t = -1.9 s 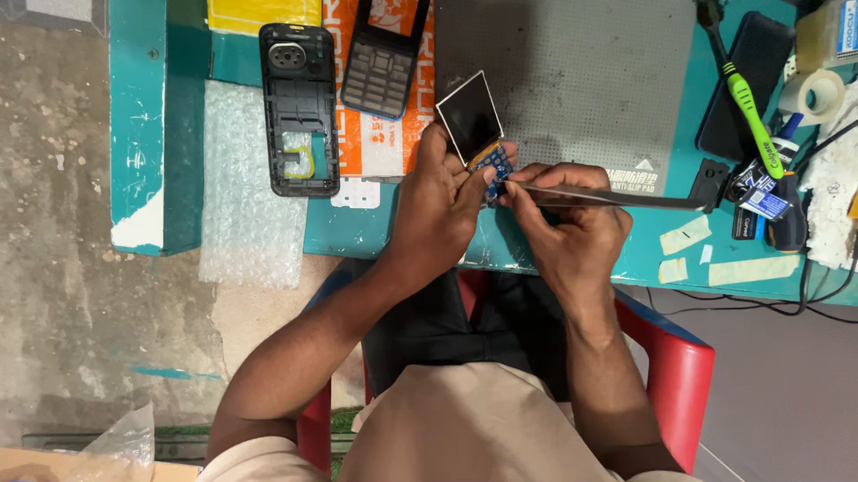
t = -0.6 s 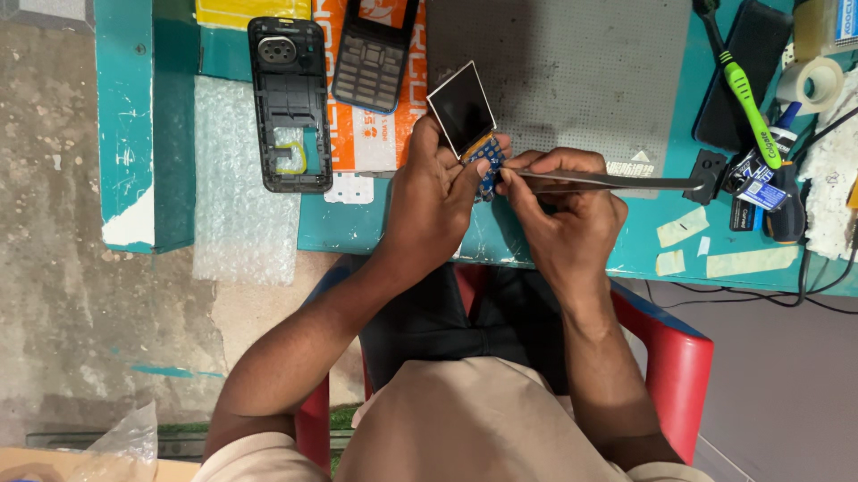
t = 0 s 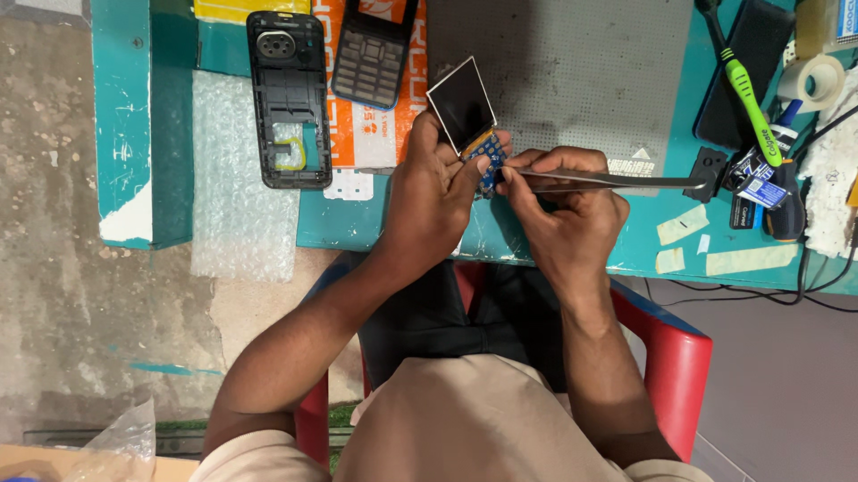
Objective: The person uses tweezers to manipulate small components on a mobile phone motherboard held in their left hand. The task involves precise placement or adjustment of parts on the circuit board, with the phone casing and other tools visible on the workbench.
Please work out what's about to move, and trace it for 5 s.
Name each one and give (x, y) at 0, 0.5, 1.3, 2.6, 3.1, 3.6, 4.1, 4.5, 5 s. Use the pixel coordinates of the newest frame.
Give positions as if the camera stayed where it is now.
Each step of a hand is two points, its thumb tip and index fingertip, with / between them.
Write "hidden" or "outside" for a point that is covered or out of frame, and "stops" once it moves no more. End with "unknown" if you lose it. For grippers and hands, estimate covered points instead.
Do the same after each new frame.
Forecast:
long metal tweezers: (603, 179) (603, 182) (605, 179) (600, 167) (596, 166) (592, 162) (607, 163) (622, 169) (623, 172)
right hand: (511, 172)/(536, 159) (511, 172)/(538, 161) (511, 170)/(539, 157) (513, 159)/(540, 148) (514, 162)/(539, 151) (513, 161)/(535, 149) (527, 161)/(552, 150) (539, 158)/(565, 140) (539, 162)/(565, 141)

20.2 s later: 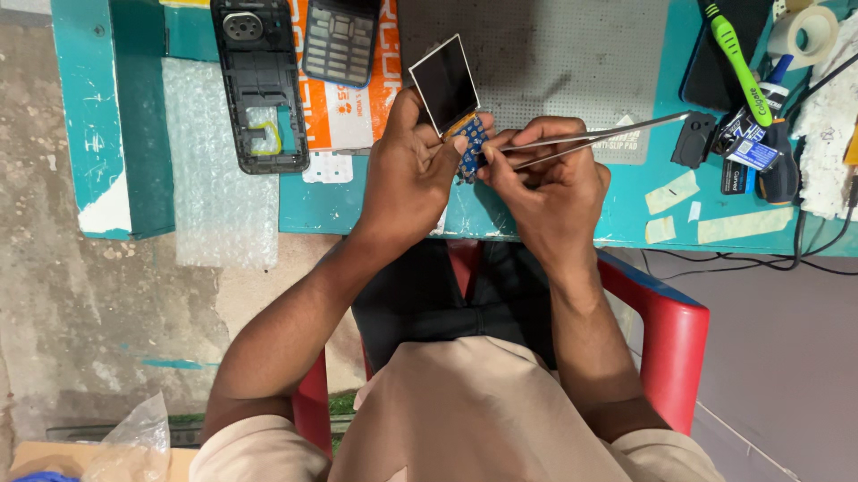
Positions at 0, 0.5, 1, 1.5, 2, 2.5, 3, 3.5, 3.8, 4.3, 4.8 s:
long metal tweezers: (591, 134) (589, 132) (590, 132) (591, 132) (588, 135) (588, 136) (591, 135) (612, 125) (610, 132) (607, 140) (603, 139)
left hand: (462, 137)/(451, 91) (462, 137)/(452, 94) (463, 137)/(453, 95) (463, 138)/(451, 90) (463, 137)/(451, 91) (463, 138)/(451, 93) (465, 136)/(454, 90) (464, 133)/(452, 94) (464, 137)/(453, 101) stops
right hand: (491, 148)/(520, 131) (488, 147)/(519, 130) (489, 146)/(519, 129) (488, 146)/(518, 129) (488, 147)/(515, 128) (486, 148)/(516, 128) (488, 145)/(518, 128) (511, 134)/(547, 120) (509, 137)/(547, 125) (505, 139)/(541, 126) (503, 142)/(538, 127)

